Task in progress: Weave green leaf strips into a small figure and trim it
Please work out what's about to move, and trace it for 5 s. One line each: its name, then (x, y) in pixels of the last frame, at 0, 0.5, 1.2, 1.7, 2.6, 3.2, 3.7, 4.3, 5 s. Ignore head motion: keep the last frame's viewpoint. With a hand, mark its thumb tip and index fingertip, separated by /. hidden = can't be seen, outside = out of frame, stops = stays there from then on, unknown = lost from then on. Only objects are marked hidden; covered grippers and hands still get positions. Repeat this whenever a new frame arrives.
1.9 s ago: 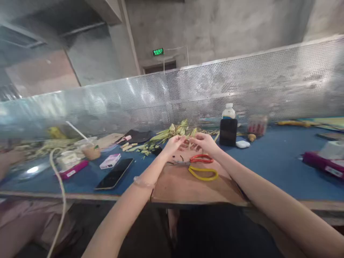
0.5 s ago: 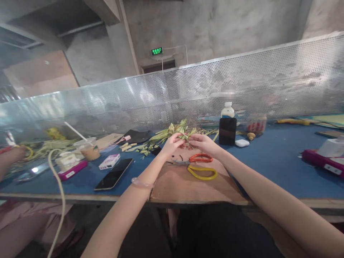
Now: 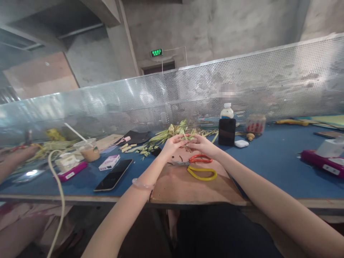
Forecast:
small woven green leaf figure: (186, 139) (186, 141) (188, 141) (190, 144) (190, 145) (188, 145) (188, 145) stops
left hand: (187, 141)/(187, 135) (187, 142)/(186, 138) (187, 143)/(188, 139) (190, 145)/(192, 144) (190, 150)/(191, 148) (187, 146)/(187, 144) (189, 147)/(188, 145) (188, 146)/(187, 146) (185, 143)/(188, 143)
right hand: (188, 145)/(186, 137) (186, 147)/(186, 137) (186, 147)/(186, 141) (191, 137)/(189, 140) (190, 140)/(190, 142) (189, 144)/(194, 150) (189, 143)/(192, 149) (190, 139)/(195, 146) (191, 142)/(189, 138)

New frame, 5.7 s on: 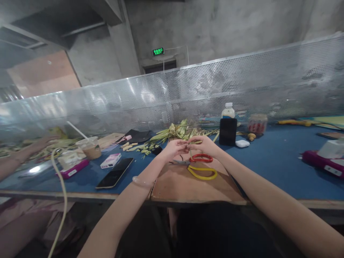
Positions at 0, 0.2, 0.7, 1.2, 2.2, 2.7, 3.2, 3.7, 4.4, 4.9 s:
left hand: (188, 146)/(188, 143) (187, 144)/(186, 141) (186, 142)/(182, 140) (183, 137)/(189, 142) (188, 142)/(190, 143) stops
right hand: (189, 146)/(187, 144) (189, 145)/(188, 144) (190, 142)/(188, 142) (186, 145)/(182, 141) (190, 138)/(186, 132) (189, 138)/(188, 141) (189, 140)/(189, 142) (191, 138)/(191, 140) (189, 141)/(188, 142) (188, 144)/(188, 142)

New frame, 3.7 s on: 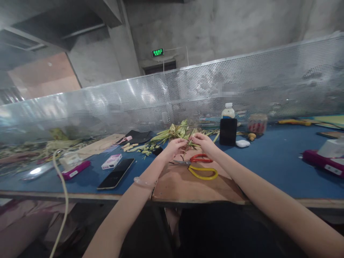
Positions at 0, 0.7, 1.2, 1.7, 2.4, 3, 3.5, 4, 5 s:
right hand: (192, 138)/(192, 140) (189, 142)/(189, 142) (188, 145)/(189, 142) (189, 144)/(189, 143) stops

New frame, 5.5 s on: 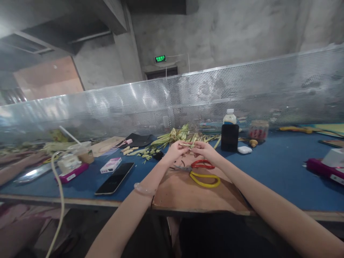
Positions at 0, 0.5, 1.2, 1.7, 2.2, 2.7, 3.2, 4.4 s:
left hand: (190, 150)/(188, 145) (191, 151)/(190, 145) (190, 148)/(191, 145) (191, 152)/(194, 146) (191, 149)/(191, 153) (193, 150)/(193, 152) (193, 151)/(193, 152) (187, 148)/(189, 145)
right hand: (191, 150)/(188, 145) (190, 151)/(188, 148) (191, 145)/(190, 149) (194, 143)/(194, 151) (192, 147)/(188, 143) (192, 146)/(187, 142) (193, 146)/(189, 140) (192, 147)/(192, 146)

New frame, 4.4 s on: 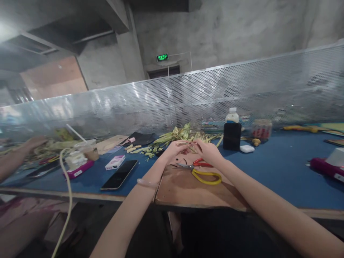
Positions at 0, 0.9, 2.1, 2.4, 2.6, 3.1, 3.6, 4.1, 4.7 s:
small woven green leaf figure: (190, 145) (191, 146) (162, 136) (162, 136) (163, 138) (165, 138) (166, 138) (167, 138) (169, 139)
left hand: (189, 146)/(190, 143) (193, 147)/(195, 150) (164, 136)/(163, 136) (164, 137)/(164, 136) (166, 138)/(166, 137) (168, 138)/(168, 137) (169, 138)/(169, 138) (170, 138)/(170, 138) (173, 140)/(173, 139)
right hand: (194, 145)/(193, 144) (193, 145)/(192, 144) (197, 152)/(196, 153) unknown

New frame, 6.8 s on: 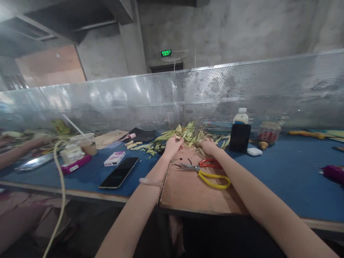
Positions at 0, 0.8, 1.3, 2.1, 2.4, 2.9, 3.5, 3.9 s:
pale green leaf strip: hidden (207, 132) (204, 130) (197, 127) (186, 130) (179, 129) stops
left hand: (184, 140)/(183, 140) (186, 140)/(181, 136) (185, 141)/(182, 138) (184, 139)/(180, 136) (184, 136)/(183, 137) (182, 135)/(181, 134) stops
right hand: (203, 148)/(198, 145) (207, 132)/(206, 131) unknown

